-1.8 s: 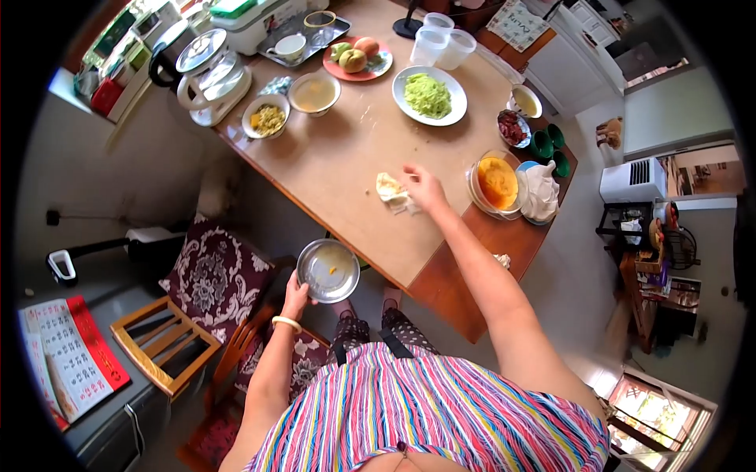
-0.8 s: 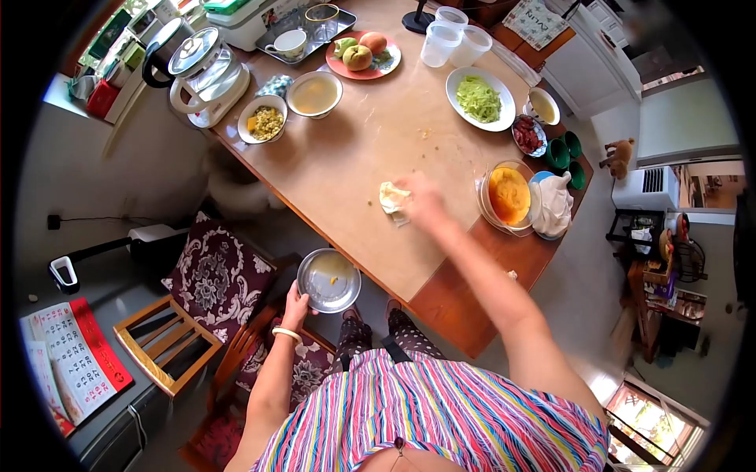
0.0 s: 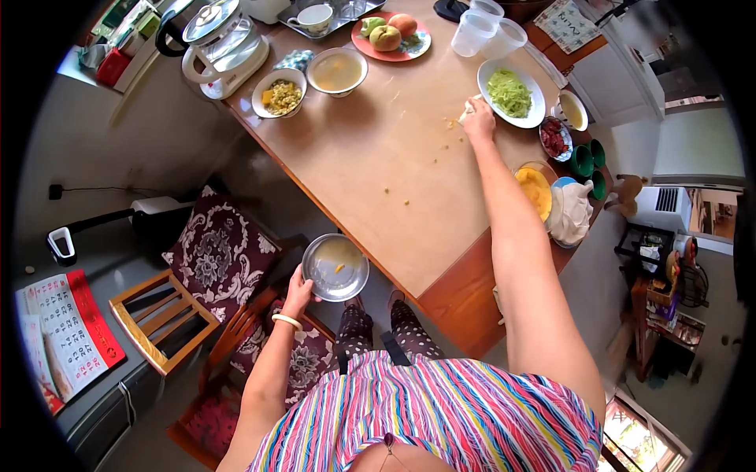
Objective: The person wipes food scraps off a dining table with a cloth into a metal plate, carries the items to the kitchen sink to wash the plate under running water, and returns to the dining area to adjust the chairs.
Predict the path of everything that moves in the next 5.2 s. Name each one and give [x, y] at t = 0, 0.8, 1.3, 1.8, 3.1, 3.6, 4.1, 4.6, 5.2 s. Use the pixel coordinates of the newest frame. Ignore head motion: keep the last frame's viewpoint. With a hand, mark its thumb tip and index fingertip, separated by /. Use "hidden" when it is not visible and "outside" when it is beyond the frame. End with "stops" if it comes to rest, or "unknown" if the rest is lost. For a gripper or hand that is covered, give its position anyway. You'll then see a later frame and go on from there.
crumpled stained tissue: [468, 113] [362, 219] [403, 127] [425, 79] [412, 92] [344, 145] [340, 255] [448, 117] [410, 196]
right hand: [469, 109]/[468, 98] [371, 241]/[355, 238] [416, 131]/[405, 117] [434, 81]/[422, 70] [412, 81]/[406, 76] [354, 151]/[338, 147] [350, 254]/[337, 254] [457, 125]/[448, 117] [423, 208]/[414, 194]

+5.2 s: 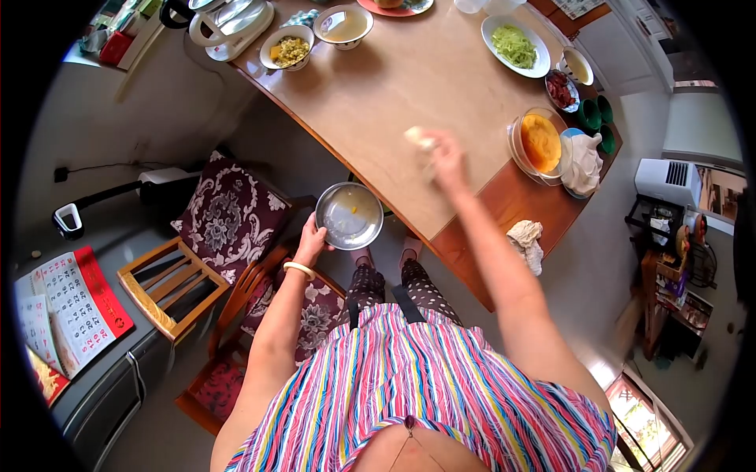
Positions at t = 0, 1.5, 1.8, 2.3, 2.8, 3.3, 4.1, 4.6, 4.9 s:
crumpled stained tissue: [419, 140] [452, 148] [373, 180] [540, 94] [528, 103] [458, 25] [283, 105] [339, 166] [398, 65]
right hand: [433, 148]/[423, 134] [462, 156]/[457, 146] [385, 193]/[376, 185] [542, 84]/[540, 86] [528, 86]/[535, 87] [458, 32]/[459, 28] [297, 105]/[279, 103] [351, 161]/[338, 163] [411, 73]/[398, 68]

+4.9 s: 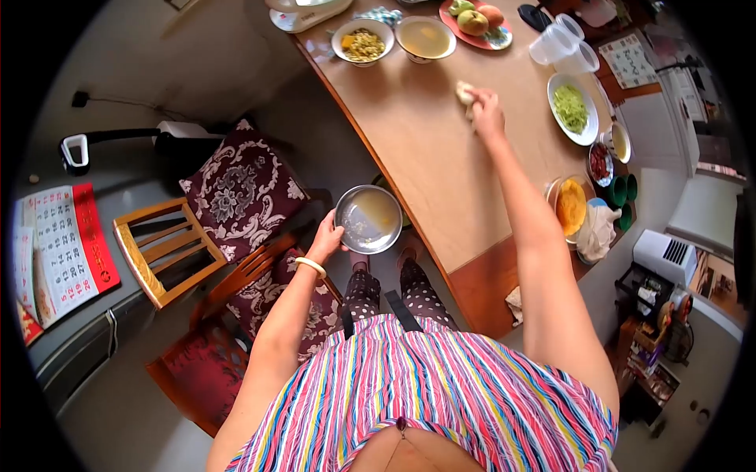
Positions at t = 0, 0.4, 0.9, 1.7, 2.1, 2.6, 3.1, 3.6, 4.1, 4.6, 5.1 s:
round metal plate: [369, 219] [371, 223] [372, 226] [362, 226] [361, 226] [354, 220] [348, 215] [348, 221] [351, 214] [345, 222] [346, 215]
crumpled stained tissue: [465, 96] [397, 196] [495, 251] stops
beige dishcloth: [515, 304] [515, 304] [515, 304] [549, 301] [531, 150] [525, 119] [504, 121] [517, 90] [521, 74] [469, 78] [459, 87]
left hand: [343, 228]/[345, 209] [345, 229]/[348, 213] [346, 231]/[351, 217] [335, 234]/[341, 221] [333, 236]/[339, 220] [329, 238]/[332, 218] [324, 233]/[326, 214] [330, 239]/[328, 220] [335, 230]/[332, 213] [323, 240]/[323, 222] [328, 232]/[326, 216]
right hand: [476, 108]/[466, 99] [413, 210]/[402, 201] [499, 256]/[497, 244] [567, 308]/[561, 303] [547, 187]/[550, 175] [532, 130]/[531, 132] [537, 111]/[541, 102] [507, 80]/[529, 76] [512, 65]/[528, 58] [451, 75]/[456, 54] [441, 85]/[445, 63]

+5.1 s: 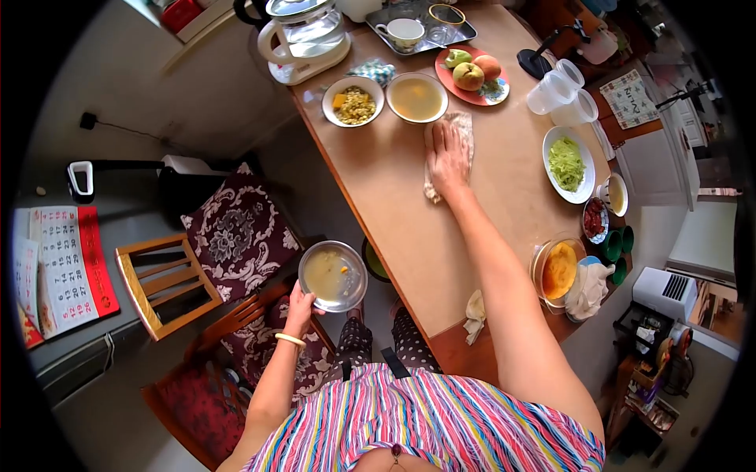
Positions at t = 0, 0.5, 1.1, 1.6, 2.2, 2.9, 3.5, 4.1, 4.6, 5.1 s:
round metal plate: [333, 276] [322, 287] [322, 290] [320, 289] [344, 279] [333, 278] stops
beige dishcloth: [449, 151] [389, 158] [340, 165] [361, 184] [522, 195] [552, 207] [474, 236] [474, 236] [474, 236] [500, 217]
white plate of shredded green vegetables: [568, 164] [568, 164] [568, 164] [568, 164] [568, 164] [568, 164] [568, 164] [553, 160] [493, 146] [490, 144]
left hand: [315, 292]/[314, 276] [303, 304]/[302, 287] [302, 306]/[300, 289] [300, 306]/[300, 288] [323, 295]/[325, 278] [314, 294]/[316, 276] [310, 295]/[313, 276] [317, 294]/[318, 273] stops
right hand: [431, 149]/[436, 125] [372, 158]/[375, 133] [324, 179]/[316, 155] [352, 202]/[352, 176] [517, 189]/[539, 183] [554, 194]/[567, 207] [511, 209]/[514, 207] [545, 185]/[541, 184] [492, 177]/[484, 177] [497, 210]/[518, 197]

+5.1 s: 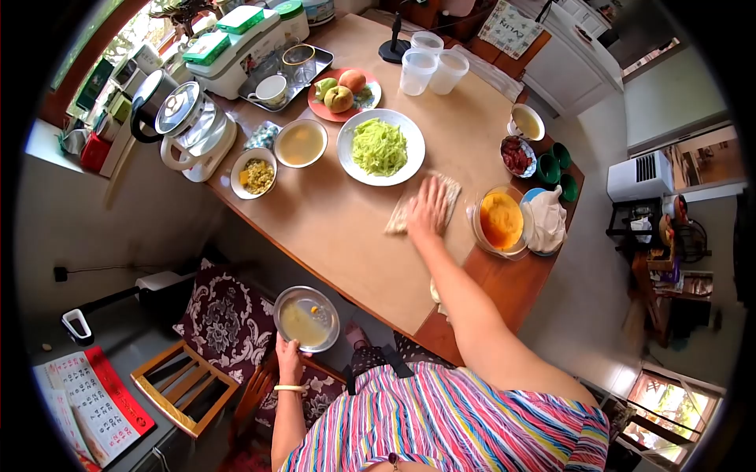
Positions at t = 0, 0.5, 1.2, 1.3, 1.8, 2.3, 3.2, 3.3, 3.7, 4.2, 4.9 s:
round metal plate: [307, 319] [307, 322] [316, 329] [316, 330] [316, 332] [333, 338] [341, 337] [341, 338] [345, 339] stops
beige dishcloth: [424, 203] [472, 119] [437, 191] [439, 211] [472, 275] [472, 279] [472, 279] [472, 279] [472, 279] [471, 275] [474, 255]
glass dish of orange food: [500, 221] [500, 221] [500, 221] [500, 221] [500, 221] [486, 196] [453, 146] stops
blue-and-white bowl of red meat: [517, 156] [517, 156] [517, 156] [517, 156] [517, 156] [517, 156] [517, 156] [517, 161] [458, 215] [428, 199] [428, 199]
left hand: [297, 340]/[292, 324] [303, 339]/[295, 326] [303, 347]/[301, 332] [301, 350]/[300, 334] [300, 351]/[299, 335] [320, 358]/[317, 342] [330, 357]/[327, 342] stops
right hand: [414, 199]/[428, 178] [471, 108]/[484, 101] [424, 196]/[440, 178] [426, 216]/[441, 196] [489, 277]/[496, 264] [499, 223]/[494, 221] [518, 171]/[512, 169] [518, 178]/[513, 176] [471, 228]/[466, 225] [480, 281]/[494, 265] [471, 281]/[478, 264]

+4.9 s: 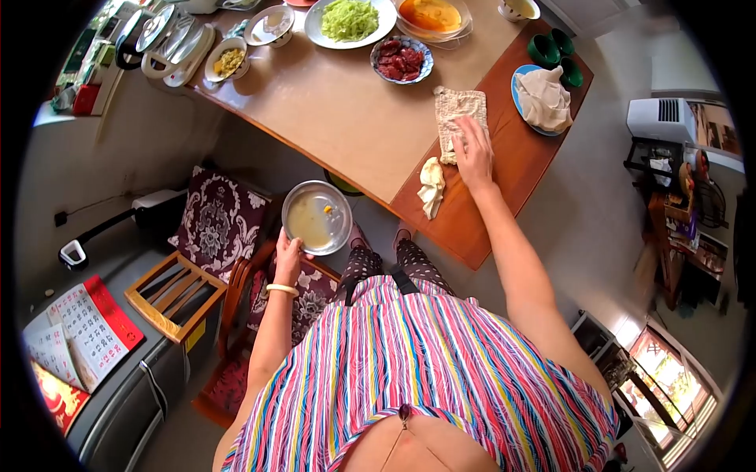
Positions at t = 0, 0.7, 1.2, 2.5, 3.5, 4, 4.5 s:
round metal plate: [317, 217] [298, 221] [285, 238] [323, 203] [329, 208] [327, 209] [316, 204]
crumpled stained tissue: [431, 186] [354, 191] [349, 179] hidden hidden hidden hidden
beige dishcloth: [461, 122] [463, 126] [463, 126] [392, 188] [493, 75] [341, 181] [410, 195]
left hand: [300, 237]/[299, 221] [282, 242]/[281, 228] [272, 258]/[268, 243] [301, 218]/[303, 205] [307, 222]/[310, 208] [306, 223]/[309, 208] [295, 220]/[297, 204]
right hand: [451, 138]/[459, 121] [356, 187]/[355, 179] [362, 188]/[364, 185] [413, 181]/[411, 171] [495, 77]/[494, 63] [350, 195]/[335, 183] [410, 217]/[401, 198]

